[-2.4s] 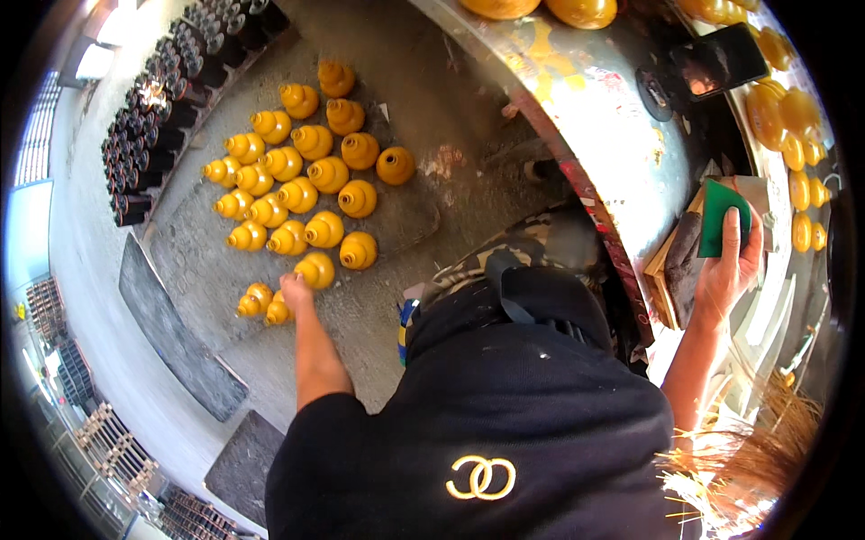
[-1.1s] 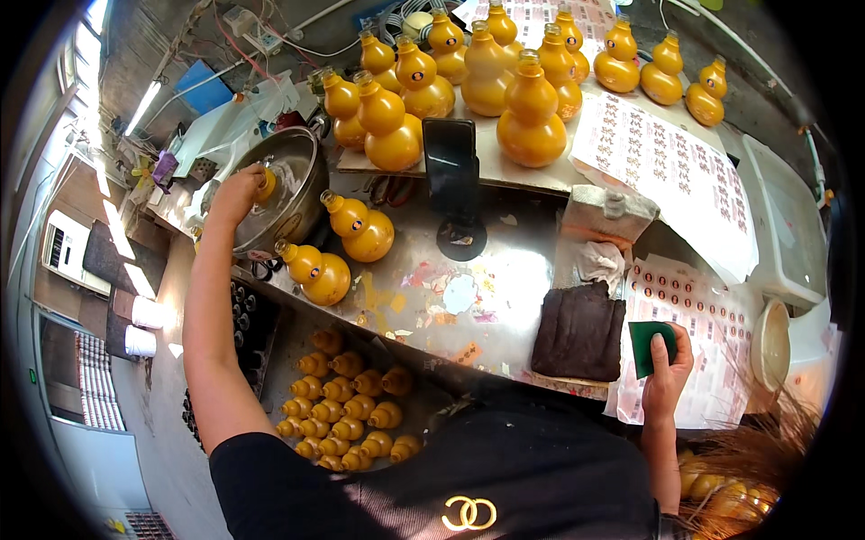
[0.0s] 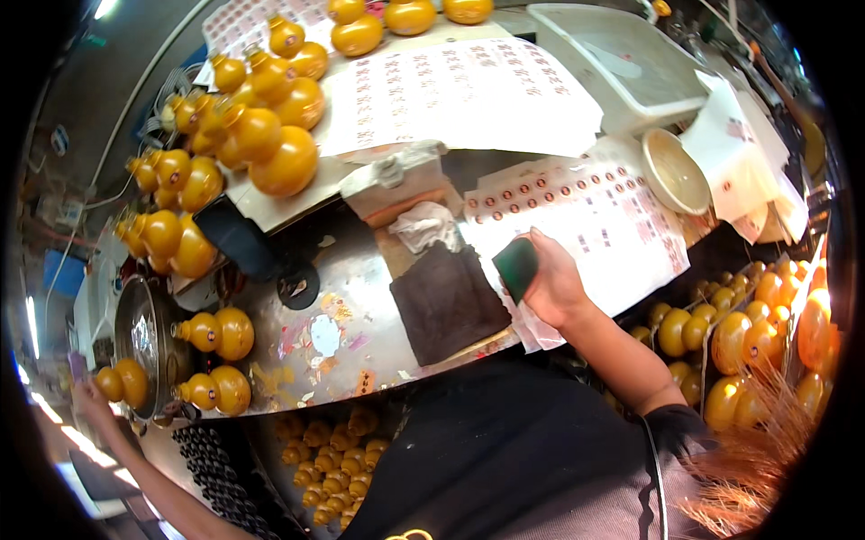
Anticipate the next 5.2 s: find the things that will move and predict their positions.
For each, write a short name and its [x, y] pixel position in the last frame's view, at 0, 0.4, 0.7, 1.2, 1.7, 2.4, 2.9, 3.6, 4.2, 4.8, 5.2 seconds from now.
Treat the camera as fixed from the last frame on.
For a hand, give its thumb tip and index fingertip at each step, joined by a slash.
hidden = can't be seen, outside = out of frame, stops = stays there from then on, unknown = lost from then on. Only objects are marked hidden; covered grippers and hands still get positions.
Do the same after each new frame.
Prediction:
yellow gourd-shaped bottle: [122, 383] [177, 330] [418, 254] [422, 242] [410, 241] [409, 240] [408, 239] [396, 256] [416, 240] stops
green squeegee card: [515, 267] [493, 307] [492, 298] [490, 285] [597, 313] [643, 244] [668, 198] [655, 262] [637, 319] [645, 338] [578, 291]
barcode label decal: hidden hidden hidden hidden hidden hidden [620, 262] [620, 262] [622, 260] [628, 290] [498, 202]
left hand: [88, 375]/[87, 383] [103, 271]/[109, 265] [384, 171]/[369, 174] [439, 297]/[407, 243] [435, 286]/[390, 239] unknown
right hand: [530, 235]/[517, 244] [467, 253]/[457, 259] [427, 281]/[433, 214] [445, 255]/[442, 210] [595, 267]/[591, 247] [622, 290]/[614, 261] [677, 157]/[672, 150] [620, 50]/[623, 63] [630, 280]/[621, 253] [633, 293]/[626, 291] [531, 252]/[504, 209]

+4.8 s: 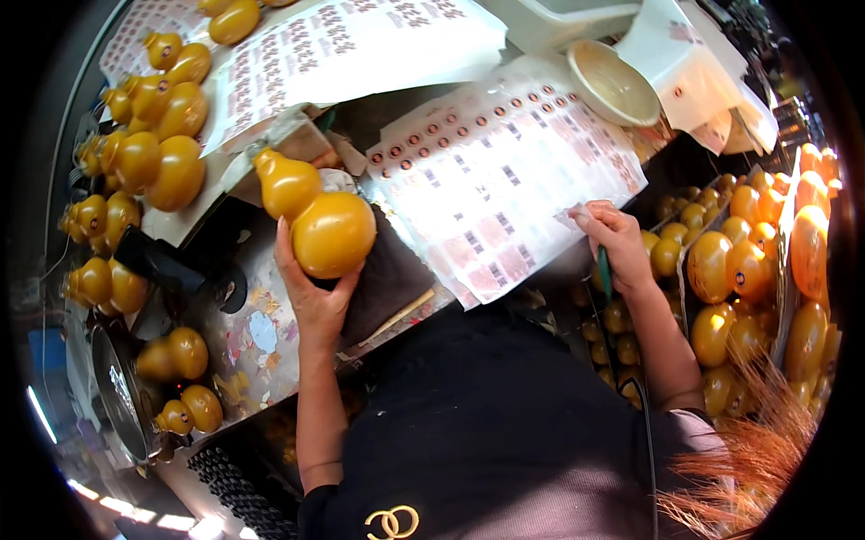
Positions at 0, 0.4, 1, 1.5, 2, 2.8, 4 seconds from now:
green squeegee card: [604, 270] [498, 232] [456, 248] [429, 258] [428, 266] [418, 270] [388, 254]
barcode label decal: [573, 217] [380, 150] [323, 250] [330, 240] [333, 245] [330, 248] [334, 240]
left hand: [357, 263]/[285, 223] [356, 264]/[282, 223] [295, 246]/[274, 210] [316, 253]/[284, 214] [325, 261]/[287, 216] [327, 263]/[286, 219] [297, 250]/[287, 218]
right hand: [580, 221]/[573, 219] [425, 198]/[394, 155] [406, 238]/[323, 245] [347, 242]/[357, 183] [353, 248]/[355, 187] [348, 249]/[352, 197] [387, 258]/[381, 242]

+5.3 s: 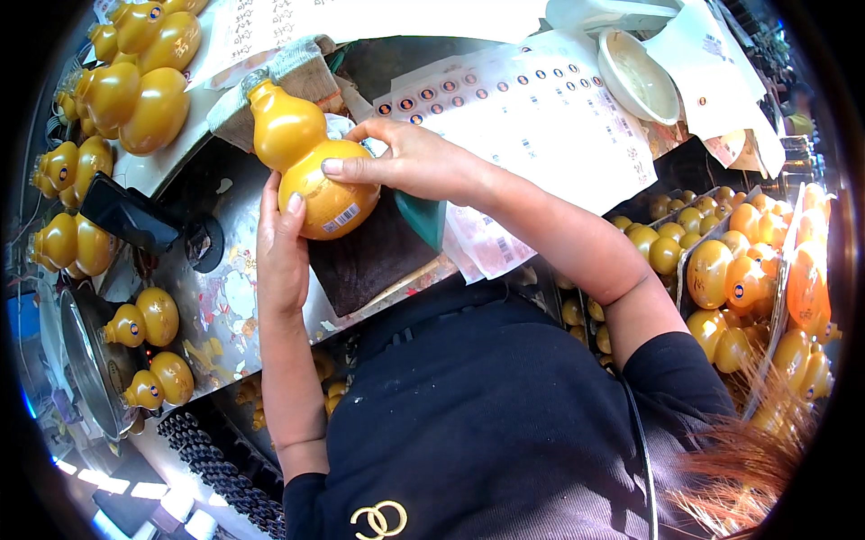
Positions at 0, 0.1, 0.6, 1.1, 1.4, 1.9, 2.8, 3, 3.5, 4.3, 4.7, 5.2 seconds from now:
green squeegee card: [422, 219] [421, 221] [424, 230] [428, 222] [422, 218] [432, 235] [416, 183] [393, 156] [389, 181] [326, 236] [305, 148] [365, 256]
left hand: [294, 192]/[287, 164] [293, 189]/[286, 162] [285, 180]/[287, 158] [293, 180]/[281, 156] [284, 174]/[283, 152] [291, 201]/[278, 163] [255, 188]/[272, 158] [277, 196]/[273, 160] [281, 189]/[285, 157] [271, 185]/[291, 156] [269, 187]/[286, 157] [265, 189]/[286, 159]
right hand: [329, 175]/[354, 144] [326, 178]/[354, 143] [336, 182]/[357, 143] [326, 177]/[349, 142] [322, 172]/[347, 145] [347, 181]/[348, 143] [402, 94]/[370, 132] [432, 104]/[385, 123] [379, 177]/[403, 150] [344, 238]/[332, 222] [297, 154]/[292, 107] [393, 254]/[384, 258]

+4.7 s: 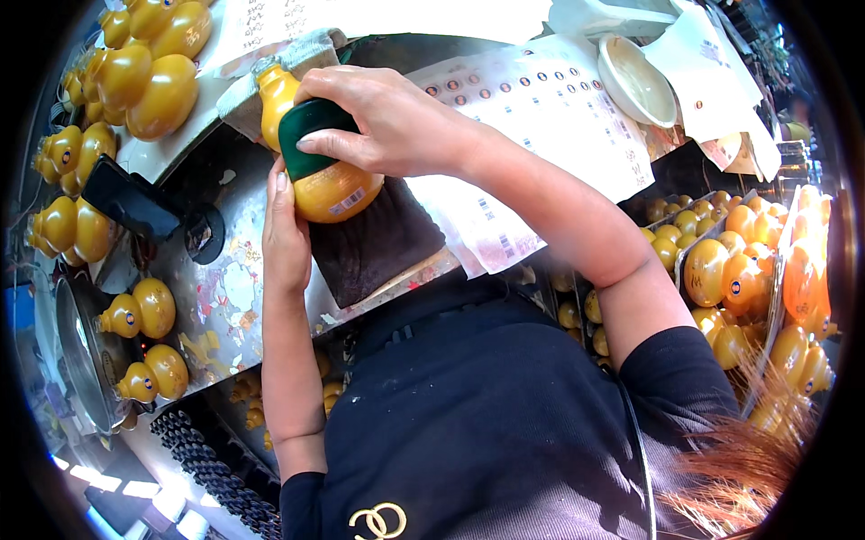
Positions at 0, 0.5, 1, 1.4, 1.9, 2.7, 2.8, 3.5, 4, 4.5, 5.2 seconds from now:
yellow gourd-shaped bottle: [314, 148] [318, 149] [314, 152] [313, 161] [314, 152] [303, 169] [301, 171] [313, 152] stops
green squeegee card: [315, 136] [369, 246] [403, 86] [432, 33] [466, 137] outside outside [451, 104] [494, 136] [460, 202] [449, 210]
gold calligraphy decal: hidden hidden outside outside outside outside outside [439, 4] [460, 49] [334, 196] [327, 176]
left hand: [275, 176]/[292, 149] [271, 179]/[292, 151] [327, 212]/[266, 159] [352, 212]/[271, 166] [341, 215]/[296, 168] [330, 224]/[272, 187] [329, 226]/[271, 188] [341, 211]/[283, 168] [344, 217]/[282, 165] [354, 223]/[277, 163] [313, 209]/[285, 162]
right hand: [307, 142]/[303, 96] [398, 245]/[388, 247] [403, 42]/[389, 59] outside [431, 52]/[417, 42] outside outside [427, 30]/[417, 50] [469, 61]/[465, 57] [358, 183]/[297, 136] [354, 187]/[356, 138]

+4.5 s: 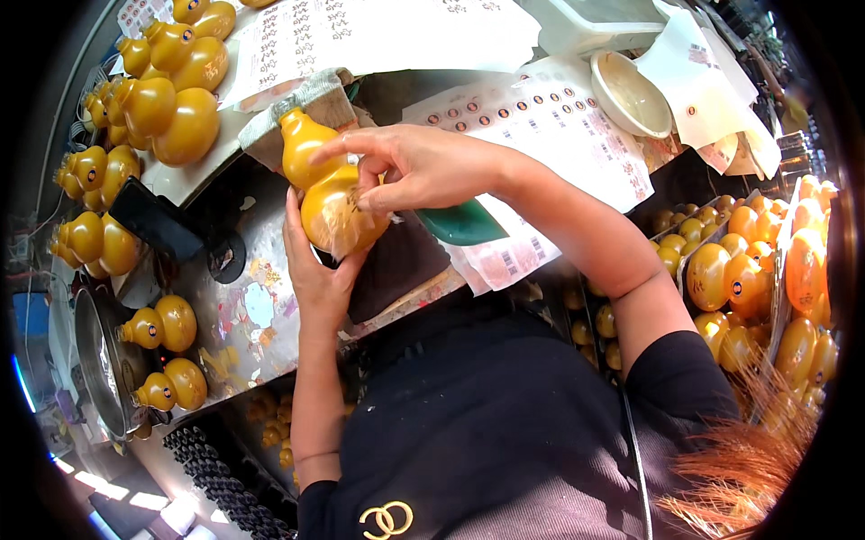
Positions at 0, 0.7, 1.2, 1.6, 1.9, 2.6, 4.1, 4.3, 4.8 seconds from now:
green squeegee card: [459, 223] [453, 231] [455, 245] [454, 240] [449, 242] [445, 247] [427, 210] [376, 255] [337, 286]
gold calligraphy decal: [346, 220] [340, 202] [341, 215] [342, 209] stops
left hand: [367, 245]/[294, 190] [328, 232]/[301, 190] [331, 238]/[305, 194] [329, 232]/[307, 192] [327, 228]/[309, 192] [329, 232]/[306, 194] [307, 222]/[314, 189] [300, 217]/[314, 186] [297, 216]/[313, 189]
right hand: [368, 208]/[312, 167] [364, 212]/[366, 167] [373, 217]/[374, 171] [372, 209]/[373, 171] [368, 211]/[374, 171] [363, 215]/[372, 176] [414, 219]/[422, 198] [393, 263]/[380, 249] [362, 292]/[349, 287]

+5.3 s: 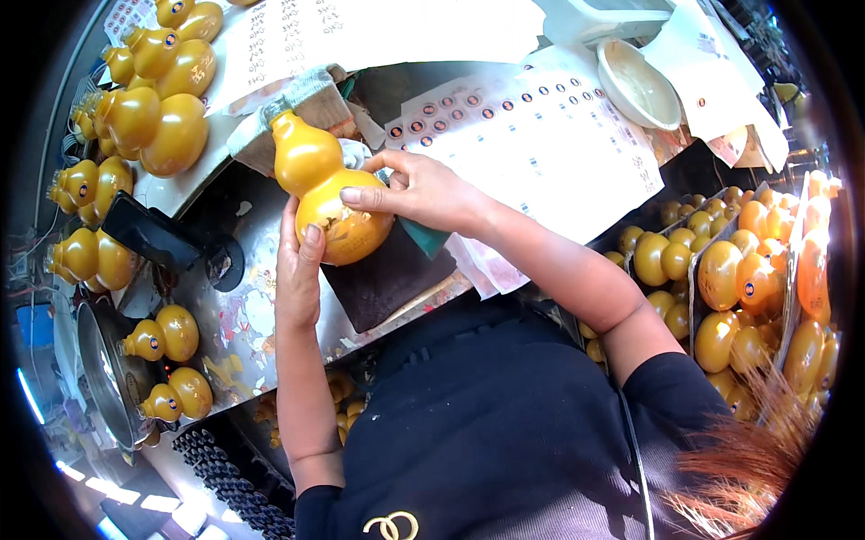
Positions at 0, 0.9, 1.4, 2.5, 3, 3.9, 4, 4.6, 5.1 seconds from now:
green squeegee card: [424, 235] [427, 222] [444, 230] [432, 228] [445, 237] [368, 217] [350, 194] [342, 264] [362, 239]
gold calligraphy decal: [346, 224] [349, 220] [344, 217] [351, 221] [345, 216] [332, 225] [345, 234] [351, 205] [352, 202]
left hand: [312, 222]/[305, 188] [299, 205]/[297, 180] [292, 229]/[305, 196] [296, 202]/[316, 183] [296, 232]/[312, 195] [293, 225]/[310, 190] [291, 223]/[309, 191] [299, 210]/[314, 189] [280, 237]/[294, 187]
right hand: [349, 199]/[372, 175] [358, 180]/[370, 188] [379, 194]/[368, 182] [352, 181]/[358, 184] [375, 206]/[369, 176] [360, 221]/[350, 184] [339, 198]/[334, 161] [359, 308]/[343, 306] [363, 254]/[380, 209]

